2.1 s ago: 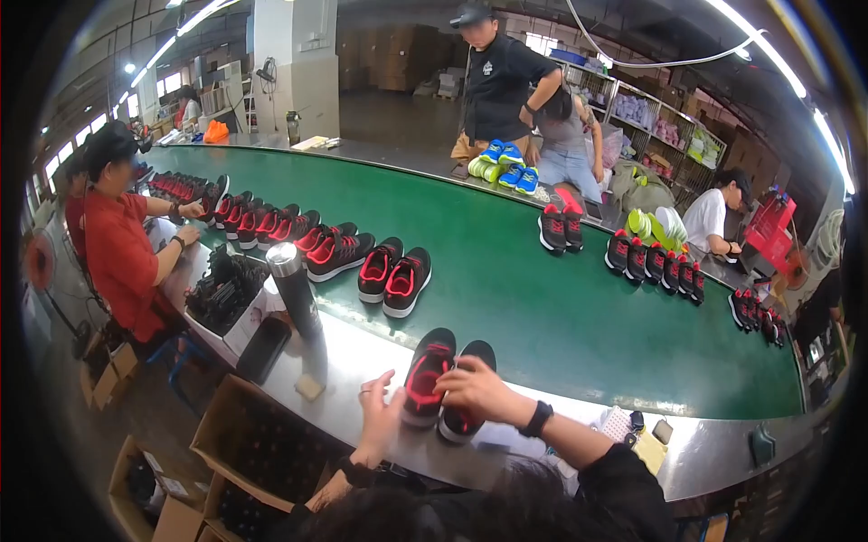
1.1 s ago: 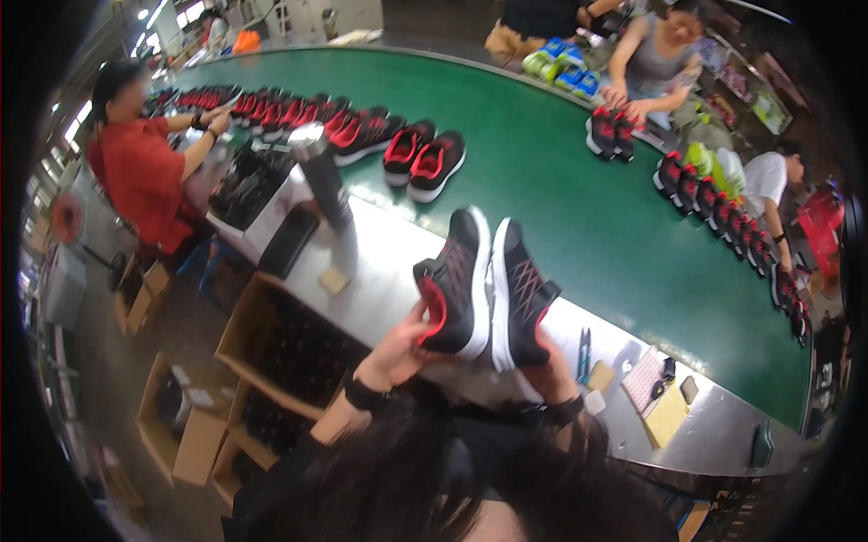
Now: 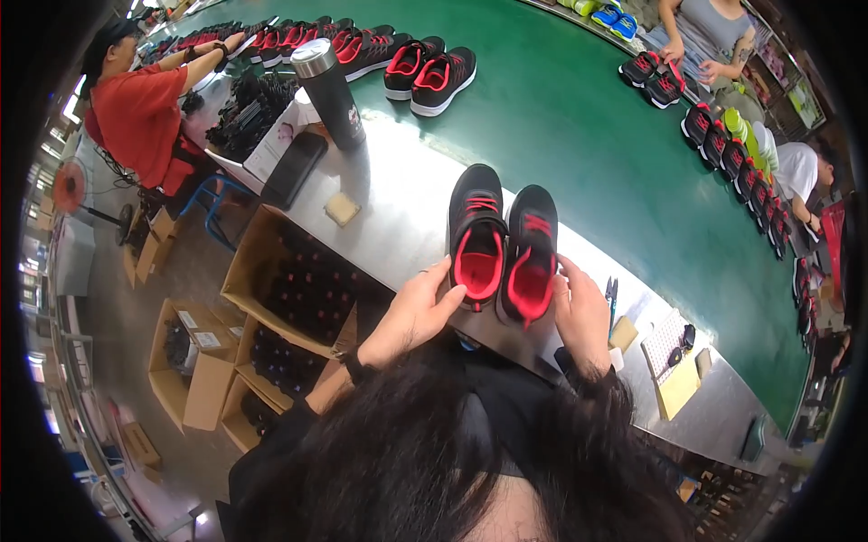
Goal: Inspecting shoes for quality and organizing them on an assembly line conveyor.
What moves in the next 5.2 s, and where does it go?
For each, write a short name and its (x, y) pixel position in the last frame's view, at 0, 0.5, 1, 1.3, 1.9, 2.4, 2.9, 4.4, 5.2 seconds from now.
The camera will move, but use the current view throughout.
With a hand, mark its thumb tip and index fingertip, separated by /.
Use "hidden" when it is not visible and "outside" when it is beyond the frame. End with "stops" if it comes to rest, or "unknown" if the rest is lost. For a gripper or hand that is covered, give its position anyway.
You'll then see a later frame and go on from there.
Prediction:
pair of black and red sneakers: (502, 244) (510, 237) (527, 135) (447, 86) stops
left hand: (458, 286)/(456, 250) (451, 212)/(452, 197) (427, 202)/(431, 199) (428, 205)/(432, 203) (432, 208)/(434, 207) (439, 213)/(439, 216) (534, 86)/(534, 59) (387, 18)/(391, 16) (549, 153)/(553, 148)
right hand: (562, 276)/(571, 255) (500, 313)/(499, 281) (537, 150)/(555, 130) (455, 208)/(470, 173) (491, 239)/(482, 235) (480, 252)/(471, 251) (485, 249)/(476, 248) (461, 413)/(465, 404) (503, 132)/(495, 124)

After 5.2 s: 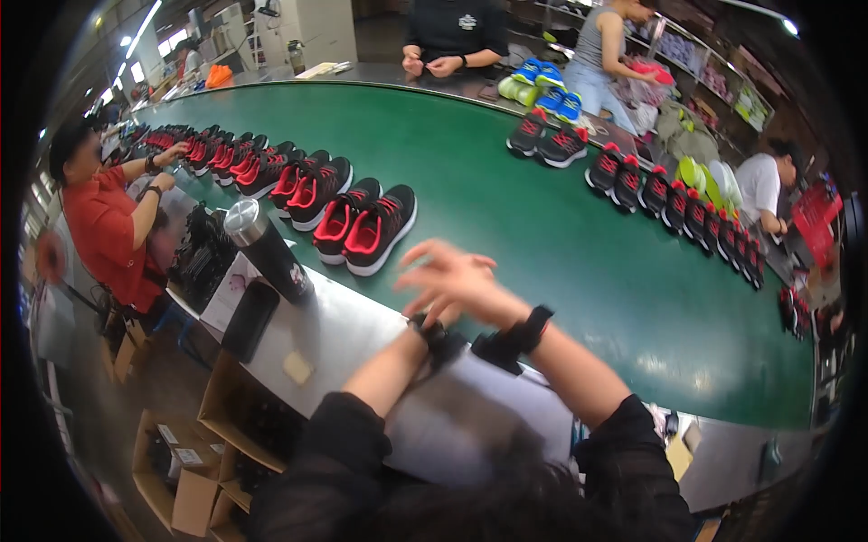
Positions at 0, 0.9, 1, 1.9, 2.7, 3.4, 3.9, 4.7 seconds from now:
pair of black and red sneakers: (547, 138) (541, 163) (541, 180) (541, 401) (517, 398) (527, 410) (524, 422) (521, 408)
left hand: (484, 272)/(489, 266) (536, 308)/(532, 307) (530, 289)/(525, 285) (460, 420)/(443, 380) (486, 435)/(459, 401) (452, 454)/(432, 404) (467, 459)/(449, 417) (435, 393)/(447, 396)
right hand: (412, 273)/(409, 263) (535, 194)/(549, 185) (544, 216)/(552, 204) (587, 325)/(564, 313) (553, 423)/(561, 388) (598, 435)/(615, 387) (577, 438)/(593, 405) (505, 468)/(512, 442)

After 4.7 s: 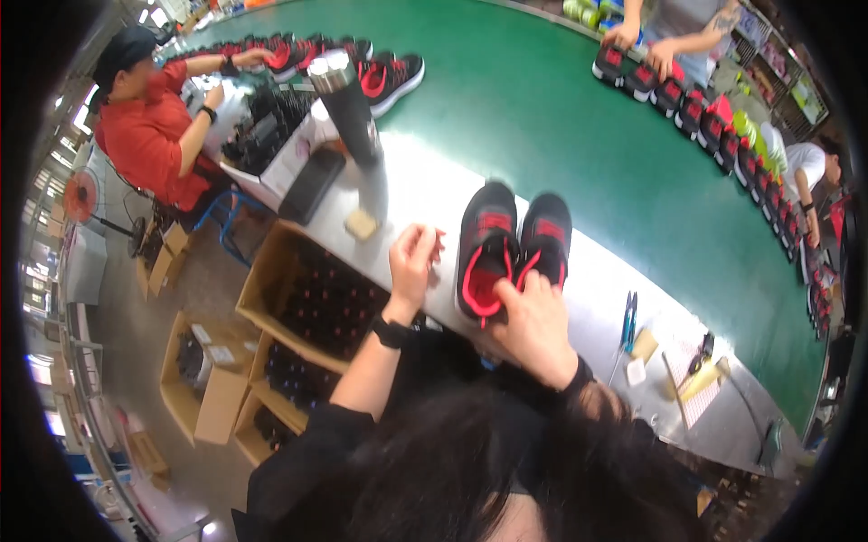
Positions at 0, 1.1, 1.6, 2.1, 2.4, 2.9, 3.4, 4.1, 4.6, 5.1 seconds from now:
pair of black and red sneakers: (513, 251) (463, 64) stops
left hand: (430, 228)/(442, 236) (463, 239)/(462, 246) (508, 229)/(509, 241) stops
right hand: (494, 322)/(502, 291) (490, 235)/(479, 234) (510, 222)/(503, 228) (516, 225)/(509, 230) (518, 226)/(510, 231) (522, 228)/(514, 232) (528, 228)/(521, 230) (530, 232)/(523, 235) (543, 234)/(534, 236) (558, 233)/(547, 234)

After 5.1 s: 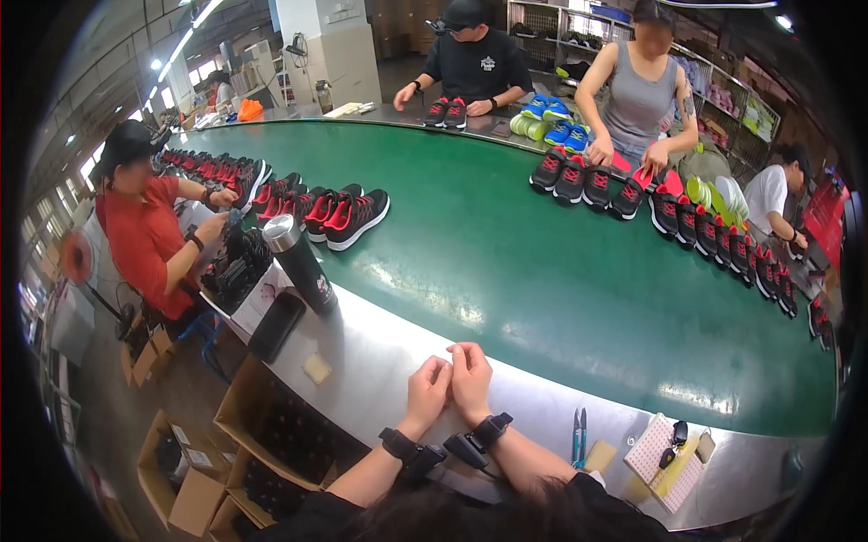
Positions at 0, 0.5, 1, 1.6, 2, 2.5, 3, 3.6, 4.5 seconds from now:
left hand: (446, 364)/(448, 371) outside outside outside outside (454, 325)/(470, 337) (485, 339)/(495, 355) (498, 345)/(503, 361) (523, 352)/(525, 364)
right hand: (458, 348)/(452, 350) (456, 354)/(450, 357) (467, 354)/(460, 358) (476, 358)/(467, 361) (479, 361)/(471, 364) (489, 364)/(481, 367) (496, 372)/(490, 375) (507, 375)/(501, 377) (529, 379)/(523, 382)

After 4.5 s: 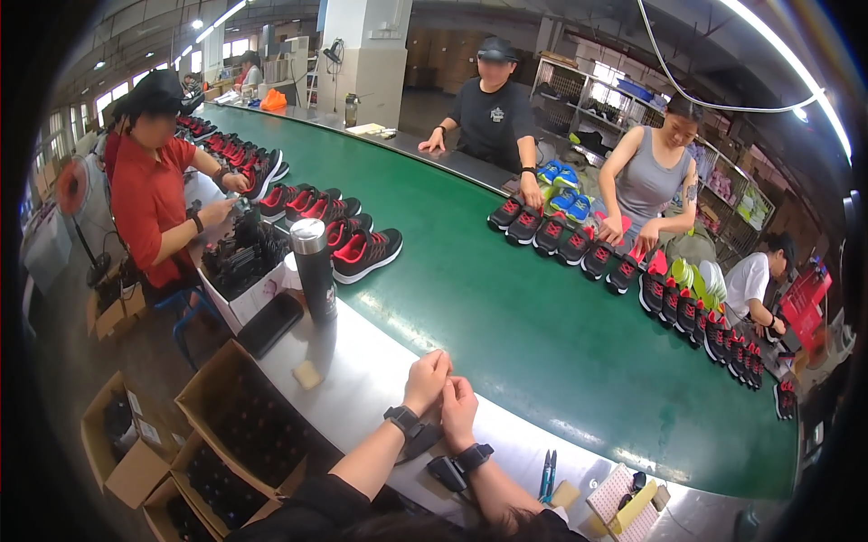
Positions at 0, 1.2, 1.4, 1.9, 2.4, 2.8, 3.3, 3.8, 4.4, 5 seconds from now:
pair of black and red sneakers: (560, 240) (560, 240) (560, 240) (533, 250) (526, 362) (521, 370) (488, 436) (495, 456) (490, 457) (493, 465)
left hand: (444, 354)/(445, 368) (493, 354)/(487, 364) (499, 366)/(491, 373) (496, 364)/(493, 365) (454, 329)/(449, 333) (460, 370)/(459, 368) (457, 454)/(435, 427) (446, 483)/(462, 467) (412, 489)/(420, 445) (429, 482)/(429, 453)
right hand: (445, 380)/(441, 383) (544, 290)/(559, 285) (549, 267)/(566, 264) (533, 269)/(544, 264) (549, 371)/(554, 349) (515, 364)/(510, 358) (527, 457)/(540, 429) (529, 492)/(525, 467) (543, 500)/(571, 465) (559, 486)/(558, 468)

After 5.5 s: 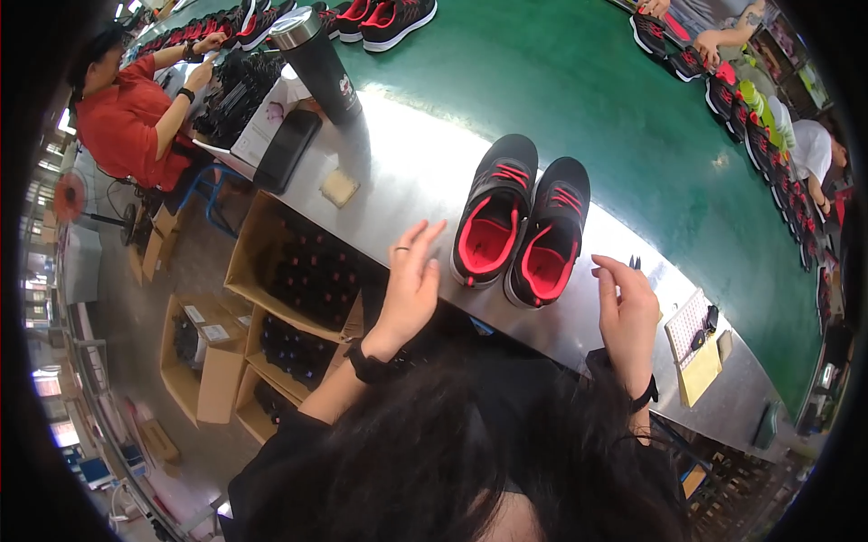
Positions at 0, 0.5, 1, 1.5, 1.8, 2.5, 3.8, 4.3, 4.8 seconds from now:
pair of black and red sneakers: (521, 221) (521, 199) (469, 35) stops
left hand: (432, 265)/(439, 223) (441, 222)/(441, 202) (453, 219)/(446, 205) unknown
right hand: (607, 276)/(604, 261) (505, 255)/(523, 222) outside unknown

